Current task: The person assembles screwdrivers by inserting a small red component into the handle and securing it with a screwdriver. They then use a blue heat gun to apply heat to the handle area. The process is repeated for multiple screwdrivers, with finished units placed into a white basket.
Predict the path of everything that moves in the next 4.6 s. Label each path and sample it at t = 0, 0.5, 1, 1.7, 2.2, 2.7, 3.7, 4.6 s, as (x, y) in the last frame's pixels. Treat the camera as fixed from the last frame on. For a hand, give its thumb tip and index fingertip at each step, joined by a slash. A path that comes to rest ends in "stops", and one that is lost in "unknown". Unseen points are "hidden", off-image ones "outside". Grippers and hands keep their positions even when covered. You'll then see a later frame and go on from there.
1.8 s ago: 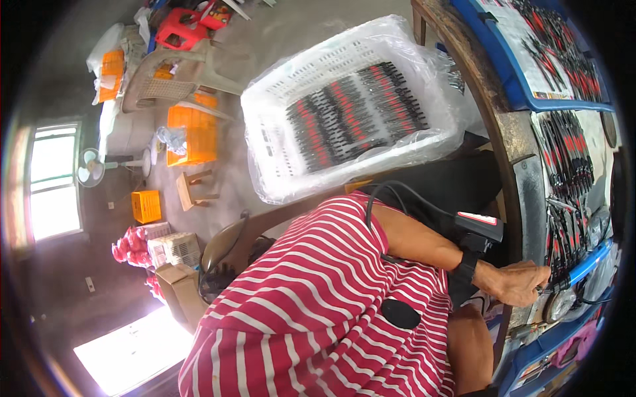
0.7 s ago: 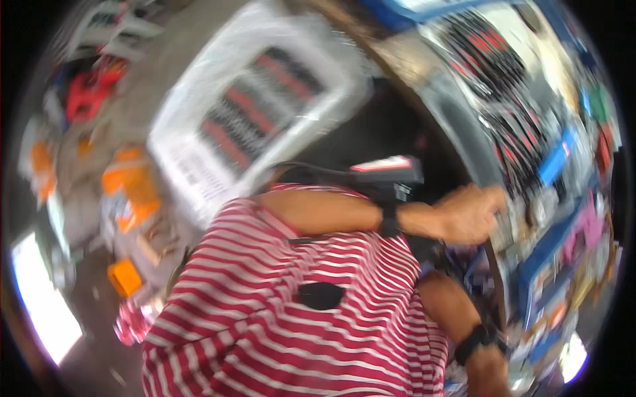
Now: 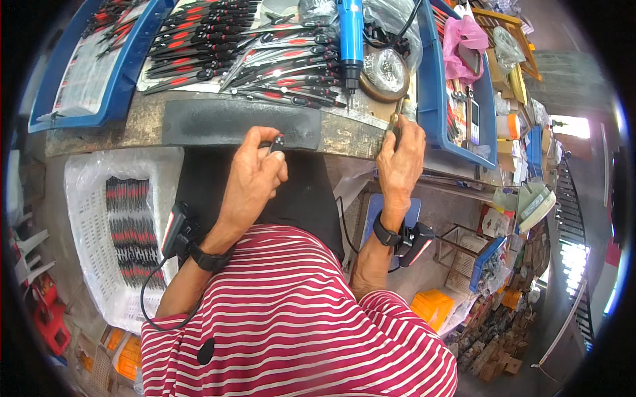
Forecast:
small screwdriver with yellow collar and taped handle: (408, 108) (408, 108) (409, 107) (410, 133) (318, 162) (314, 179) (317, 182) (300, 184)
left hand: (283, 153)/(280, 137) (277, 156)/(275, 135) (274, 156)/(274, 136) (278, 150)/(274, 127) (277, 154)/(273, 135) (270, 160)/(271, 156) (273, 159)/(270, 158) (274, 162)/(266, 151)
right hand: (392, 134)/(402, 118) (386, 130)/(402, 114) (405, 119)/(414, 113) (420, 139)/(422, 116) (338, 167)/(333, 151) (321, 192)/(323, 173) (325, 192)/(327, 177) (311, 197)/(298, 174)

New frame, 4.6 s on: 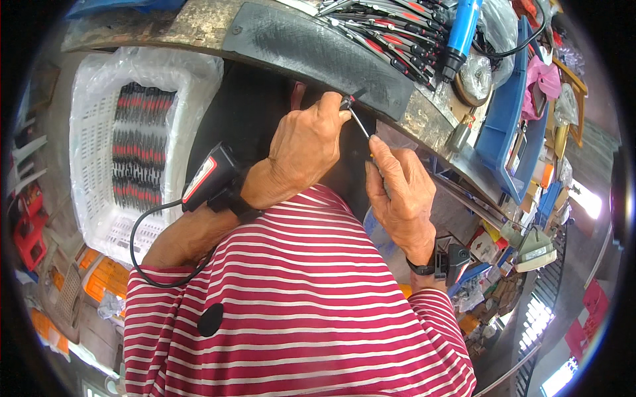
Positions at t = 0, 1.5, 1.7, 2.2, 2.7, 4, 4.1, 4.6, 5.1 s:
black and red drawing compass: (346, 103) (345, 102) (346, 103) (346, 101) (341, 96) (339, 95) (337, 94) (337, 97) (339, 101)
small screwdriver with yellow collar and taped handle: (371, 151) (368, 138) (368, 138) (379, 158) (372, 148) (373, 149) (373, 147) (359, 128) (363, 133)
left hand: (342, 115)/(338, 100) (338, 113)/(337, 100) (338, 115)/(338, 101) (339, 112)/(336, 104) (336, 106)/(333, 100) (334, 105)/(330, 99) (333, 104)/(329, 97) (336, 109)/(328, 105) (337, 111)/(333, 105)
right hand: (371, 167)/(373, 140) (375, 159)/(375, 140) (374, 160)/(374, 140) (392, 146)/(373, 139) (372, 148)/(374, 134) (385, 135)/(363, 129) (377, 145)/(365, 130) (368, 152)/(366, 130) (369, 151)/(366, 132)

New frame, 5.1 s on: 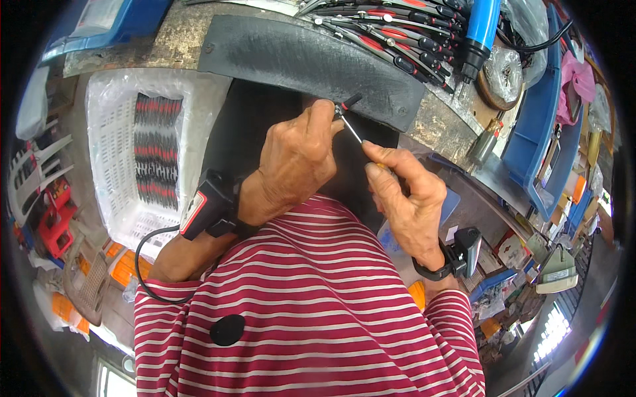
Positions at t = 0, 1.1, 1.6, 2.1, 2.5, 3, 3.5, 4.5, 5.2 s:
black and red drawing compass: (339, 109) (307, 116) (305, 109) (302, 115) (308, 106) (270, 114) (300, 119) (308, 134) (303, 146)
small screwdriver with yellow collar and taped handle: (364, 146) (364, 174) (352, 173) (347, 162) (345, 163) (351, 163) (352, 151) (363, 159) (352, 163)
left hand: (337, 120)/(331, 114) (313, 125)/(328, 121) (305, 121)/(313, 135) (306, 126)/(321, 125) (299, 119)/(316, 124) (275, 116)/(298, 79) (305, 134)/(311, 90) (309, 145)/(314, 114) (294, 148)/(310, 109)
right hand: (371, 167)/(367, 145) (375, 169)/(357, 150) (363, 169)/(348, 149) (358, 159)/(343, 142) (355, 161)/(340, 143) (316, 165)/(338, 142) (317, 155)/(337, 135) (325, 163)/(347, 144) (318, 176)/(338, 149)

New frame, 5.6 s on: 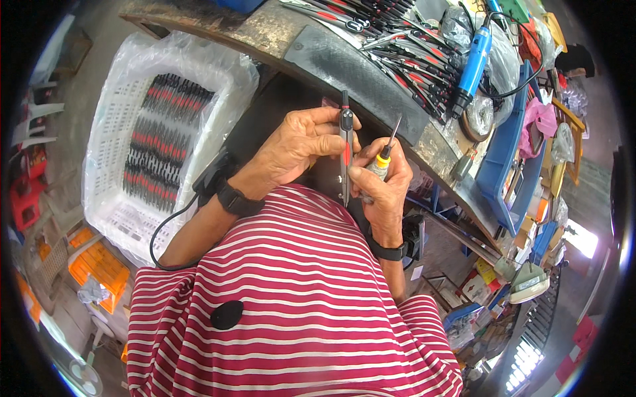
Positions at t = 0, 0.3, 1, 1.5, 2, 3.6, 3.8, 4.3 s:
black and red drawing compass: (347, 146) (349, 138) (348, 141) (335, 141) (418, 81) hidden hidden hidden
small screwdriver with yellow collar and taped handle: (382, 164) (382, 156) (383, 159) (364, 163) (418, 172) (474, 161) (476, 162) (483, 160)
left hand: (344, 142)/(354, 123) (347, 135)/(356, 115) (351, 131)/(359, 115) (343, 101)/(353, 116) (407, 89)/(416, 73) (437, 89)/(441, 80) (437, 89)/(441, 81) (435, 92)/(442, 88)
right hand: (354, 167)/(368, 153) (354, 159)/(369, 145) (352, 162)/(370, 148) (340, 161)/(354, 151) (397, 164)/(404, 163) (469, 171)/(482, 162) (470, 173)/(483, 164) (465, 170)/(481, 159)

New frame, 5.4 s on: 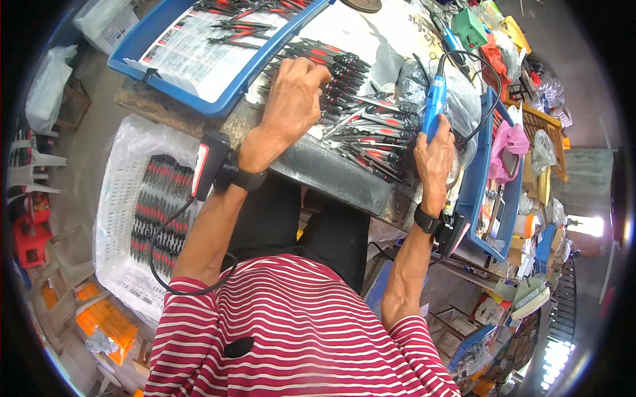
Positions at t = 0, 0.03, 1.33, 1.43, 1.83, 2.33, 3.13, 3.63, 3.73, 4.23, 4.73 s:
blue corded electric screwdriver: (434, 107) (434, 107) (482, 222) (475, 219) (456, 201) (445, 209) (443, 207) (440, 203) (438, 203) (437, 203) (432, 198)
black and red drawing compass: hidden hidden (342, 134) (334, 158) (342, 191) stops
left hand: (313, 88)/(324, 79) (314, 88)/(327, 79) (342, 144)/(350, 122) (345, 174)/(345, 151) (347, 201)/(348, 185) (346, 199)/(342, 182) (345, 197)/(345, 185) stops
right hand: (426, 133)/(442, 116) (425, 132)/(443, 115) (454, 214)/(492, 177) (446, 205)/(482, 175) (412, 178)/(451, 160) (412, 183)/(444, 167) (436, 168)/(448, 158) (428, 167)/(445, 151) (427, 166)/(444, 151) (418, 169)/(435, 153) (402, 168)/(408, 156)

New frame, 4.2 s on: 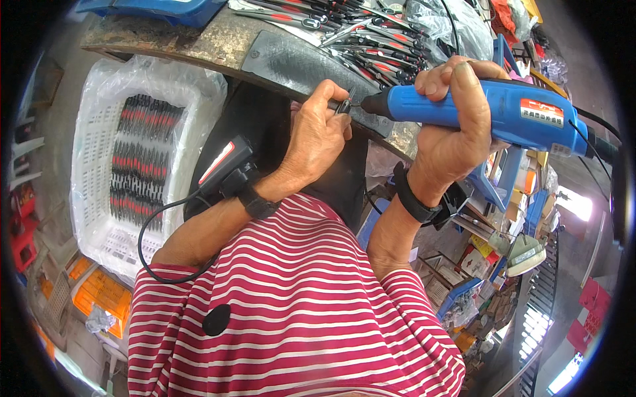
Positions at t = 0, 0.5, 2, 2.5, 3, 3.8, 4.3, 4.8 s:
blue corded electric screwdriver: (484, 110) (480, 104) (483, 104) (474, 97) (476, 90) (497, 111) (487, 46) outside
black and red drawing compass: (342, 107) (343, 108) (343, 105) (344, 106) (345, 103) (339, 75) (362, 60) hidden
left hand: (348, 115)/(346, 100) (346, 116)/(346, 104) (347, 118)/(346, 101) (345, 113)/(338, 87) (344, 114)/(335, 84) (334, 79)/(333, 68) (356, 82)/(364, 74) (376, 91)/(375, 87)
right hand: (455, 70)/(472, 58) (433, 68)/(440, 56) (446, 61)/(460, 53) (420, 61)/(421, 49) (424, 60)/(424, 40) (485, 76)/(480, 79) (469, 20)/(475, 29) (452, 12)/(468, 10)

